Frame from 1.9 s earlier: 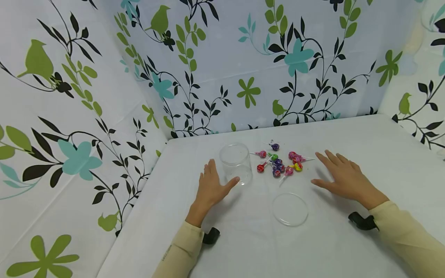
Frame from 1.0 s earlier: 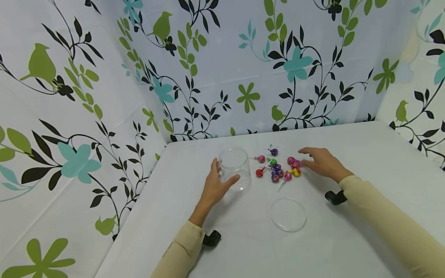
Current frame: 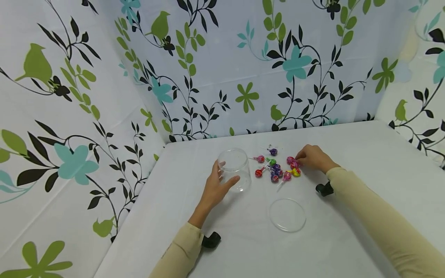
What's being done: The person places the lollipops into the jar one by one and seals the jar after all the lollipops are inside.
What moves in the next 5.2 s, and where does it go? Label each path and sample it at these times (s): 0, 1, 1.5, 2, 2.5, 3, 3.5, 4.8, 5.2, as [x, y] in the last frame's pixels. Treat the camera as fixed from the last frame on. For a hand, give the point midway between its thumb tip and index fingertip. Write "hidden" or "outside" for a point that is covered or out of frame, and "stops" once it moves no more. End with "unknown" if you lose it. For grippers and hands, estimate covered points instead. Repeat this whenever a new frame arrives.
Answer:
clear plastic jar: [235, 170] [238, 174] [240, 175] stops
pink lollipop: [291, 161] [283, 151] [268, 148] [255, 149] [243, 157] [236, 163] [233, 168] [235, 180] [235, 180]
right hand: [293, 161] [285, 152] [272, 150] [258, 150] [246, 156] [239, 162] [235, 167] [276, 152] [287, 153]

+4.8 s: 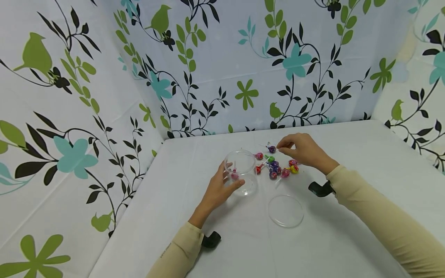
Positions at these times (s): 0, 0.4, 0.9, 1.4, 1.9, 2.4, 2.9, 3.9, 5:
pink lollipop: [293, 163] [293, 163] [293, 163] [293, 163] [293, 163] [292, 163] [293, 163] [292, 157] [283, 152]
right hand: [275, 149] [286, 150] [294, 153] [294, 157] [295, 161] [295, 163] [295, 166] [294, 160] [285, 155]

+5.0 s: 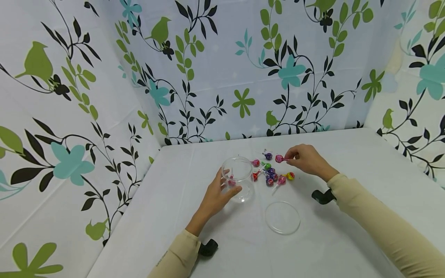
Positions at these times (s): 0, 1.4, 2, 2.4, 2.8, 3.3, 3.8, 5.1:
pink lollipop: [280, 158] [262, 155] [252, 157] [247, 158] [241, 160] [236, 162] [233, 163] [237, 183]
right hand: [282, 161] [265, 157] [256, 159] [250, 160] [245, 161] [240, 163] [237, 164] [251, 158]

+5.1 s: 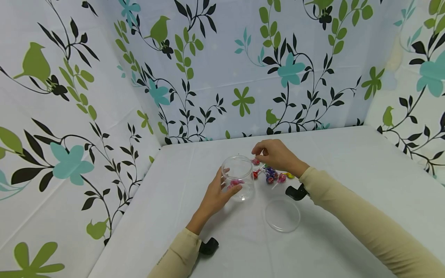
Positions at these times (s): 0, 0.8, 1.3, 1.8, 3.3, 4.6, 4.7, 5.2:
yellow lollipop: [290, 175] [290, 175] [290, 175] [290, 175] [289, 174] [292, 167] [291, 167] [288, 162]
right hand: [251, 157] [271, 160] [279, 164] [284, 168] [285, 174] [287, 169] [287, 168] [285, 163]

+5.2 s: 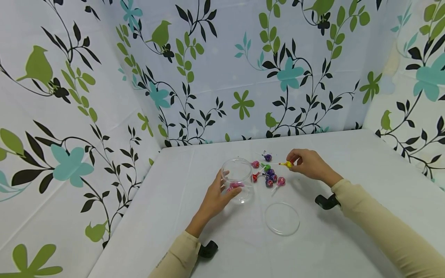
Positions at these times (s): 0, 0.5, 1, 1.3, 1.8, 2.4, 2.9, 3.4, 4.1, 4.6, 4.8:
yellow lollipop: [288, 164] [284, 162] [282, 160] [280, 158] [275, 157] [264, 157] [255, 160] [249, 164] [245, 166] [242, 192] [243, 194]
right hand: [284, 166] [281, 163] [278, 161] [276, 160] [271, 157] [260, 158] [252, 161] [246, 165] [242, 167] [249, 165] [257, 164]

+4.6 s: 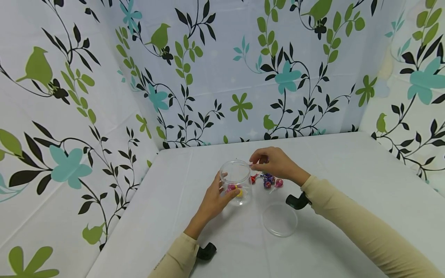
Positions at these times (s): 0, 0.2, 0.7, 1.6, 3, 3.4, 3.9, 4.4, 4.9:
pink lollipop: [279, 183] [279, 183] [279, 183] [279, 183] [278, 183] [278, 183] [279, 180] [280, 176] [279, 170]
right hand: [248, 166] [255, 166] [269, 170] [274, 178] [273, 183] [275, 182] [275, 180] [276, 177] [273, 171]

